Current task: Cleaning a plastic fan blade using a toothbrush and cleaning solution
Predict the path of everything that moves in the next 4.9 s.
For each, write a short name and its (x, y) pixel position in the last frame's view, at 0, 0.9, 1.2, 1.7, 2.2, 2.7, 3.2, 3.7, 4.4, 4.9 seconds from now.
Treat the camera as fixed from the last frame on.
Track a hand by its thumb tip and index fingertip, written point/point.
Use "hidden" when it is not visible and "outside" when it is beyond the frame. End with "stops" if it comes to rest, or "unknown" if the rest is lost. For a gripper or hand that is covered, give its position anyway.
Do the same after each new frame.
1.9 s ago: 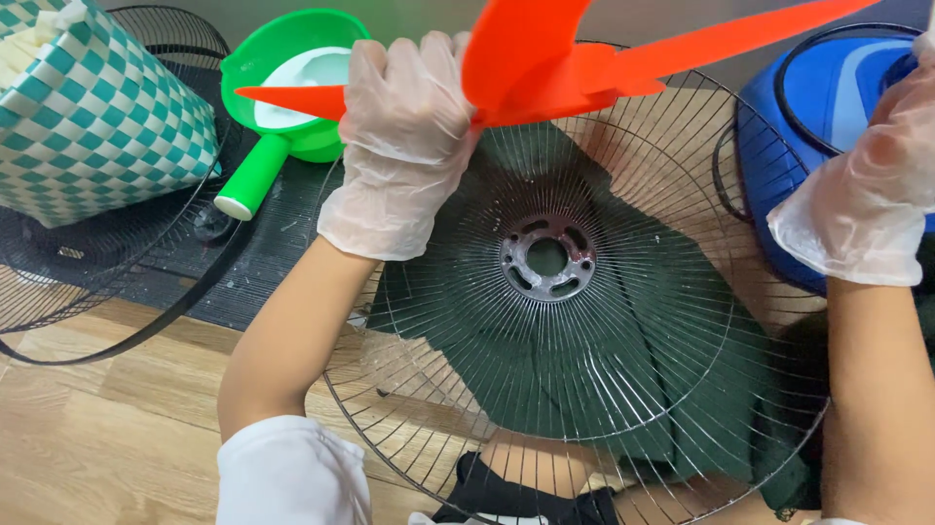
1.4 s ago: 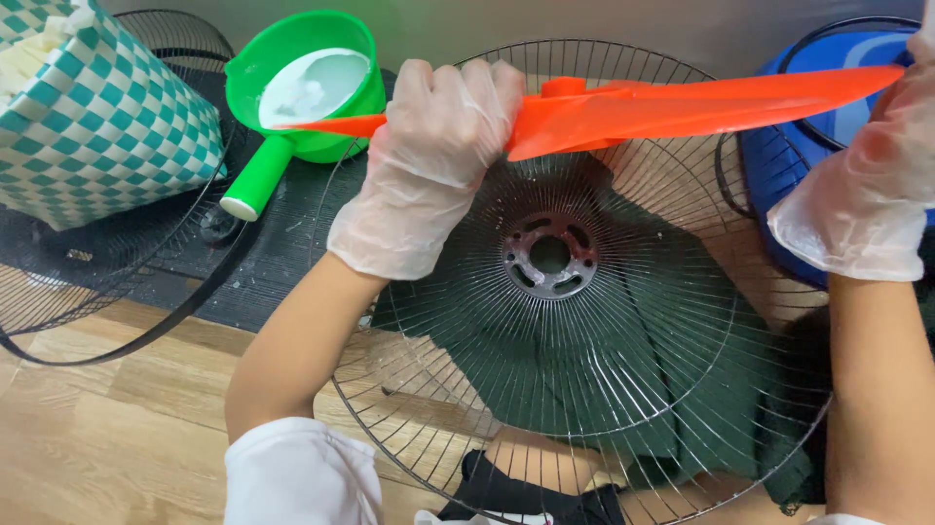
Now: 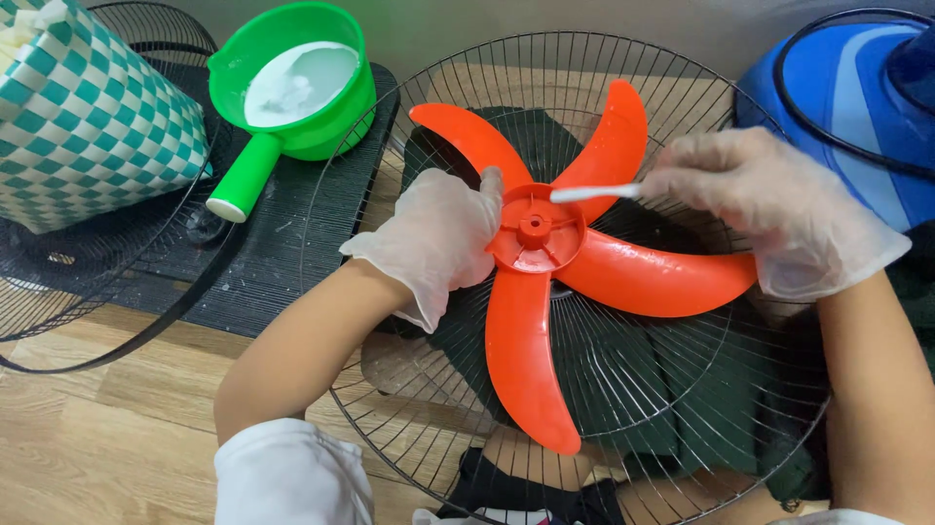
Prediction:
white toothbrush: (614, 191) (581, 224) (584, 238) (593, 215) (637, 159) (645, 147) (647, 147) (625, 192) (623, 188) (606, 192)
left hand: (472, 238)/(478, 171) (478, 268)/(483, 181) (477, 267)/(485, 191) (479, 268)/(487, 183) (480, 272)/(485, 189) (481, 272)/(488, 180) (479, 271)/(486, 183) (480, 274)/(481, 187) (478, 277)/(484, 183) (477, 278)/(489, 173)
right hand: (652, 191)/(644, 197) (634, 226)/(624, 240) (633, 232)/(626, 247) (631, 199)/(621, 201) (678, 164)/(669, 177) (684, 155)/(677, 181) (693, 158)/(687, 166) (666, 188)/(652, 205) (665, 186)/(655, 200) (643, 196)/(656, 219)

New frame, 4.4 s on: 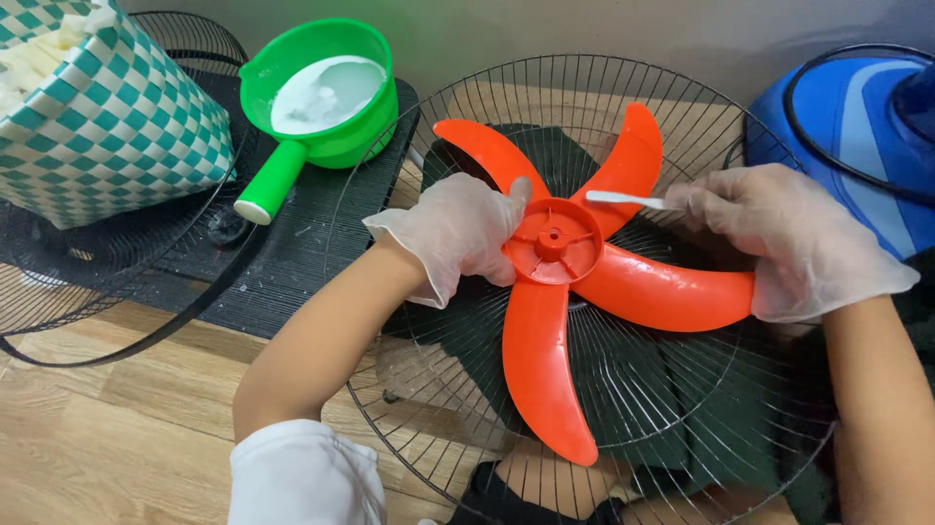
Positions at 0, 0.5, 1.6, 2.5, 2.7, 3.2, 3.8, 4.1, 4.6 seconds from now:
white toothbrush: (644, 201) (628, 204) (665, 131) (686, 121) (669, 125) (660, 122) (673, 177) (682, 167) (662, 216)
right hand: (686, 200)/(675, 214) (664, 209)/(676, 233) (691, 144)/(709, 171) (713, 125)/(743, 180) (700, 133)/(730, 179) (691, 141)/(696, 155) (711, 177)/(737, 213) (730, 170)/(739, 178) (695, 208)/(714, 221)

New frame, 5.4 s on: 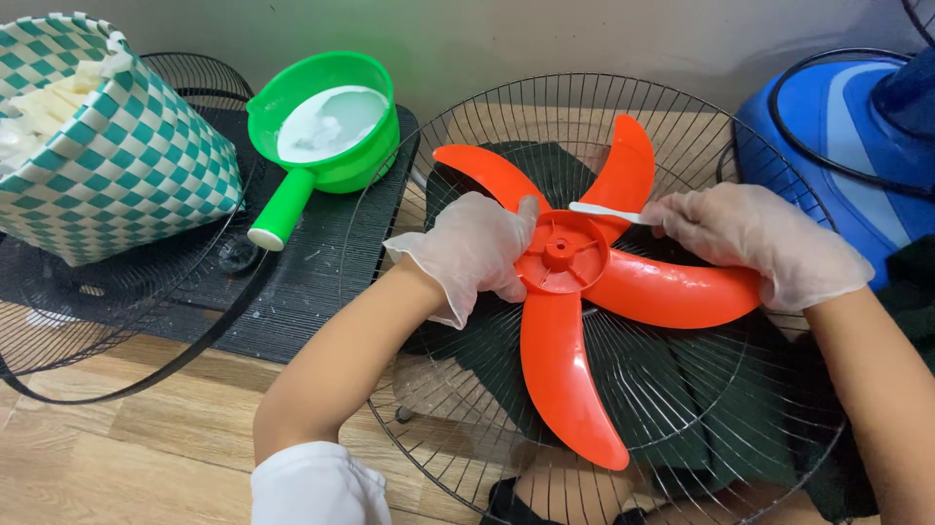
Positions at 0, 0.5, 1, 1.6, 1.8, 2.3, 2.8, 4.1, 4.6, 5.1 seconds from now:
white toothbrush: (624, 214) (656, 227) (665, 222) (674, 190) (652, 226) (670, 189) (660, 219) (654, 220) (666, 215) (697, 180)
right hand: (668, 222)/(655, 224) (693, 221)/(696, 240) (692, 221)/(700, 241) (718, 201)/(733, 228) (688, 220)/(715, 260) (707, 186)/(737, 223) (691, 214)/(716, 251) (689, 222)/(707, 243) (711, 213)/(732, 230) (736, 180)/(766, 204)

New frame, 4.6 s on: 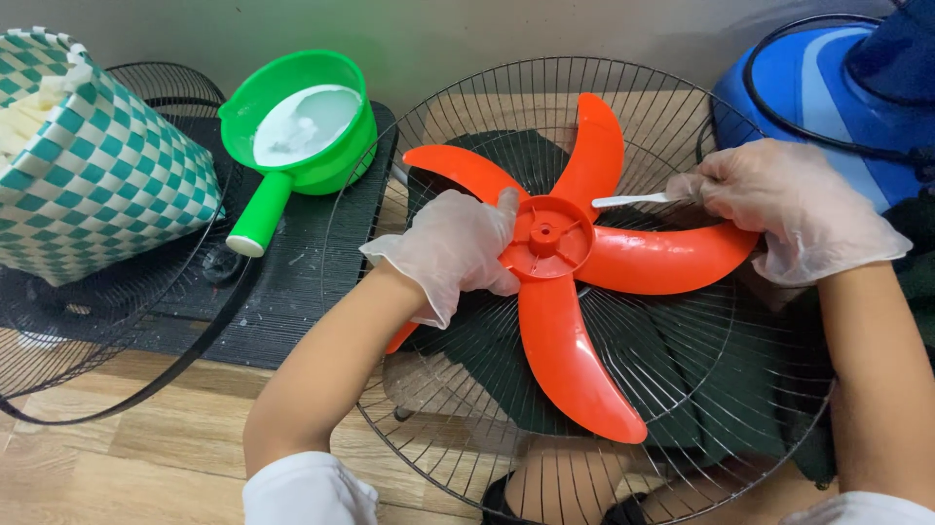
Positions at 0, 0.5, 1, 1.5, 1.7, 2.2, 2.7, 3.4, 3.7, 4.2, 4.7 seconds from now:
white toothbrush: (647, 197) (678, 160) (668, 133) (626, 162) (648, 146) (645, 154) (643, 163) (622, 176) (623, 192) (632, 202) (641, 183)
left hand: (502, 288)/(496, 198) (498, 285)/(500, 196) (499, 287)/(505, 192) (494, 298)/(498, 204) (503, 300)/(502, 202) (488, 293)/(504, 203) (485, 294)/(503, 204) (482, 295)/(502, 206) (485, 298)/(504, 203) (485, 296)/(503, 204) (494, 299)/(497, 209)
right hand: (692, 193)/(714, 209) (717, 158)/(748, 180) (707, 139)/(717, 173) (676, 176)/(653, 180) (693, 162)/(693, 175) (696, 167)/(685, 169) (690, 170)/(684, 182) (664, 184)/(661, 192) (678, 199)/(654, 201) (667, 202)/(675, 205) (683, 176)/(693, 188)

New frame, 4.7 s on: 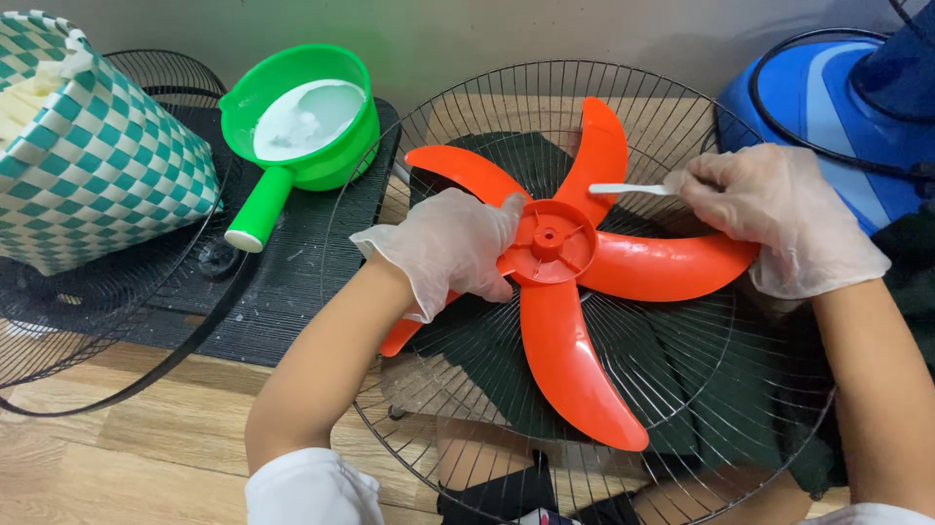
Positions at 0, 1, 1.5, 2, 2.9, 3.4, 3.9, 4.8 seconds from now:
white toothbrush: (644, 188) (594, 227) (602, 221) (608, 224) (590, 250) (586, 264) (616, 243) (619, 236)
left hand: (497, 300)/(501, 210) (518, 249)/(523, 215) (510, 259)/(520, 227) (501, 266)/(508, 235) (508, 267)/(502, 216) (508, 267)/(504, 217) (511, 271)/(513, 223) (480, 231)/(547, 197)
right hand: (686, 182)/(695, 194) (649, 229)/(634, 220) (661, 219)/(645, 215) (656, 218)/(651, 220) (632, 240)/(658, 226) (634, 256)/(649, 255) (731, 245)/(655, 229) (660, 217)/(668, 223)

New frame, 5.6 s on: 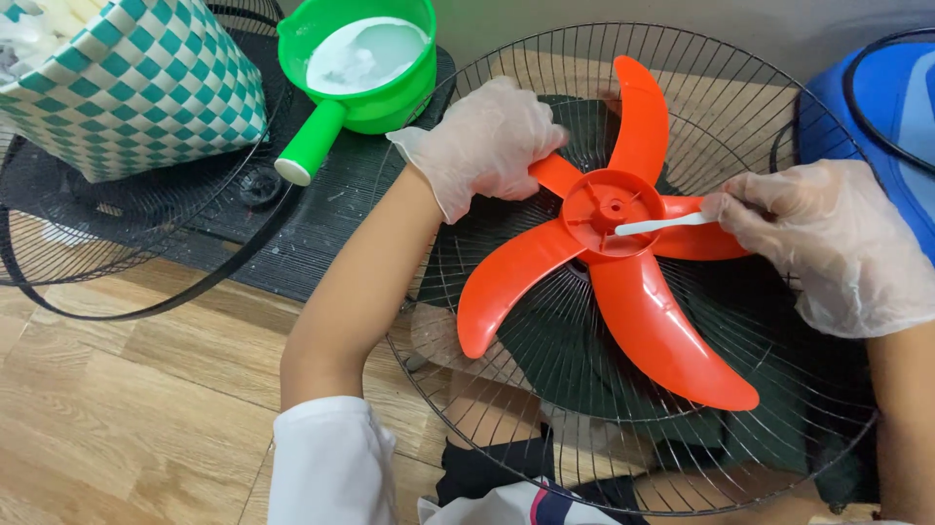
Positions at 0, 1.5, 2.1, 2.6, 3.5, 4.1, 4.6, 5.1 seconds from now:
orange plastic fan blade: (612, 213) (649, 98) (642, 133) (642, 135) (641, 143) (637, 145) (632, 149) (630, 155)
white toothbrush: (673, 222) (660, 219) (658, 228) (637, 213) (655, 212) (648, 225) (665, 212) (658, 242)
left hand: (525, 177)/(526, 149) (563, 130)/(520, 95) (568, 144)/(532, 125) (566, 150)/(532, 135) (577, 145)/(531, 137) (564, 152)/(529, 142) (553, 169)/(523, 150) (551, 174)/(522, 160)
right hand: (731, 207)/(728, 208) (705, 225)/(703, 230) (736, 242)/(693, 227) (679, 219)/(702, 221) (688, 214)/(759, 234) (694, 213)/(747, 228) (714, 212)/(763, 217) (701, 238)/(718, 240)

